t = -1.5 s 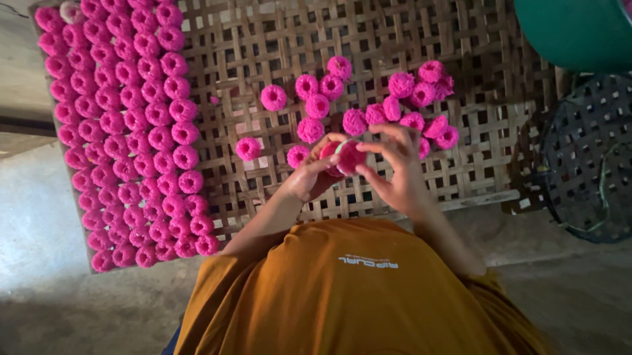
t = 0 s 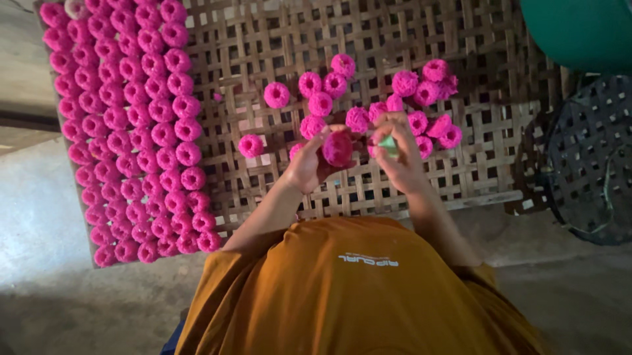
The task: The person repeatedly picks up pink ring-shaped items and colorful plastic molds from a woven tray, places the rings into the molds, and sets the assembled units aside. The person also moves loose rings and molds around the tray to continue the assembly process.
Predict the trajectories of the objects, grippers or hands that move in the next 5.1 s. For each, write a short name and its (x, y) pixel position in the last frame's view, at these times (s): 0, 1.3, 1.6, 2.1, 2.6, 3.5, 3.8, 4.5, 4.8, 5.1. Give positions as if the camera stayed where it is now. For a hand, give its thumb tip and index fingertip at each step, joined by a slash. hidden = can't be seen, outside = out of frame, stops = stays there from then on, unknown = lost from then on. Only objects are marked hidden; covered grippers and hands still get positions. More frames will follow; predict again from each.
green plastic mold: (388, 145) (296, 121) (295, 167) hidden hidden hidden hidden hidden hidden hidden
red plastic mold: (336, 153) (290, 140) (286, 178) hidden hidden hidden hidden hidden hidden hidden
pink ring: (251, 146) (251, 146) (251, 146) (234, 144) (200, 31) outside outside stops
pink ring: (276, 96) (276, 96) (276, 96) (276, 96) (276, 74) outside stops
pink ring: (308, 85) (308, 85) (308, 85) (308, 85) (308, 85) (301, 63) (299, 56) outside outside outside
pink ring: (334, 85) (334, 85) (334, 85) (334, 85) (334, 85) (334, 85) (334, 85) outside outside outside
left hand: (324, 127)/(348, 131) (285, 111)/(299, 107) (271, 148)/(297, 133) (234, 142)/(226, 129) (211, 33)/(201, 16) outside (307, 67)/(304, 48) outside outside (258, 42)/(260, 36)
right hand: (362, 147)/(366, 137) (329, 125)/(328, 100) (294, 175)/(293, 135) (433, 23)/outside (277, 70)/(274, 55) outside (348, 29)/(332, 21) outside outside outside

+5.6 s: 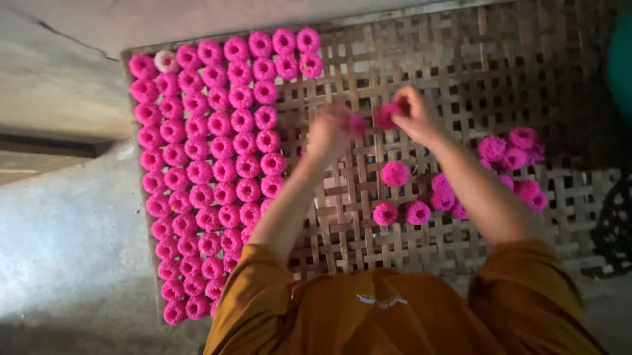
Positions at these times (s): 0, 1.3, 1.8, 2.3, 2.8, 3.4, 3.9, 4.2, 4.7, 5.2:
pink ring: (354, 124) (284, 80) stops
pink ring: (388, 114) (307, 77) stops
pink ring: (385, 213) (331, 161) (299, 114) (283, 97) stops
pink ring: (395, 174) (363, 129) (317, 112) (306, 93) stops
pink ring: (418, 212) (418, 212) (415, 211) (411, 210) (300, 140) (298, 108) (282, 116) stops
pink ring: (442, 200) (442, 200) (442, 200) (436, 198) (327, 133) (308, 106) (308, 106) (308, 106) (308, 106) (313, 115)
pink ring: (460, 210) (460, 210) (460, 210) (460, 210) (460, 210) (460, 210) (451, 196) (344, 160) (285, 145) (285, 144)
pink ring: (441, 183) (441, 183) (441, 183) (441, 183) (441, 183) (441, 183) (435, 150) (364, 132) (310, 134) (324, 134)
left hand: (354, 129)/(347, 118) (328, 166)/(328, 152) (287, 112)/(285, 105) (396, 221)/(403, 188) (295, 137)/(286, 130) (312, 131)/(306, 117) (441, 200)/(439, 182) (350, 158)/(334, 151) (276, 133)/(276, 129) (286, 139)/(281, 129)
right hand: (393, 118)/(396, 102) (366, 134)/(369, 121) (317, 105)/(323, 98) (428, 178)/(435, 174) (332, 127)/(335, 113) (372, 137)/(370, 122) (442, 145)/(445, 132) (379, 131)/(379, 113) (306, 133)/(312, 127) (321, 108)/(325, 102)

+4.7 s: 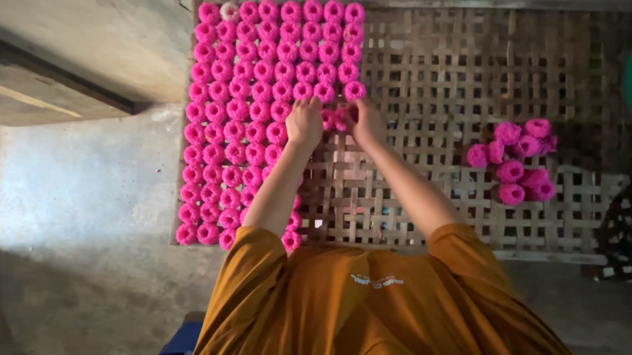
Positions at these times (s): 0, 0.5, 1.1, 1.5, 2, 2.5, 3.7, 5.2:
pink ring: (327, 119) (327, 118) (329, 119) (336, 116) (346, 112) stops
pink ring: (344, 118) (358, 121) (350, 122) (366, 113) stops
pink ring: (478, 155) (478, 155) (478, 155) (478, 155) (474, 159) (325, 139) (352, 138) (352, 138)
pink ring: (495, 151) (495, 151) (495, 151) (495, 151) (495, 157) (365, 137) hidden (377, 137)
pink ring: (511, 193) (511, 193) (511, 193) (511, 193) (511, 193) (511, 193) (511, 193) (356, 153)
pink ring: (510, 171) (510, 171) (510, 171) (510, 171) (510, 171) (510, 171) (510, 171) (373, 155)
left hand: (317, 108)/(318, 105) (325, 117)/(321, 106) (332, 122)/(331, 114) (343, 114)/(350, 107) (467, 160)/(462, 140) (324, 147)/(322, 128) (396, 151)/(399, 142) (350, 153)/(345, 143)
right hand: (343, 115)/(350, 110) (360, 95)/(365, 89) (352, 118)/(358, 112) (391, 116)/(394, 108) (491, 155)/(498, 142) (369, 136)/(373, 127) (500, 168)/(501, 156) (371, 151)/(379, 146)

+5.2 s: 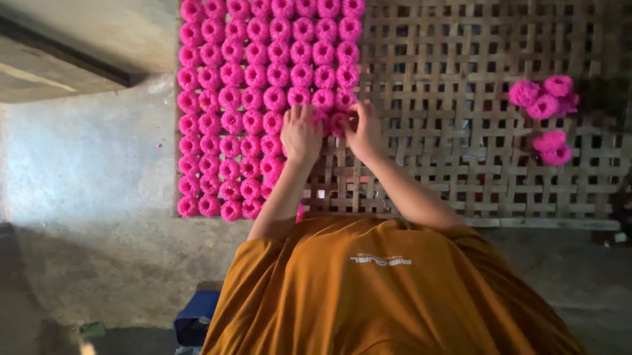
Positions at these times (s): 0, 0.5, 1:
pink ring: (320, 121) (354, 129) (354, 129)
pink ring: (340, 123) (369, 128) (369, 128)
pink ring: (557, 154) (573, 153) (587, 152)
left hand: (318, 122)/(312, 111) (410, 105)/(415, 95) (521, 140)/(529, 121)
right hand: (340, 119)/(348, 113) (544, 137)/(552, 126) (536, 146)/(551, 146)

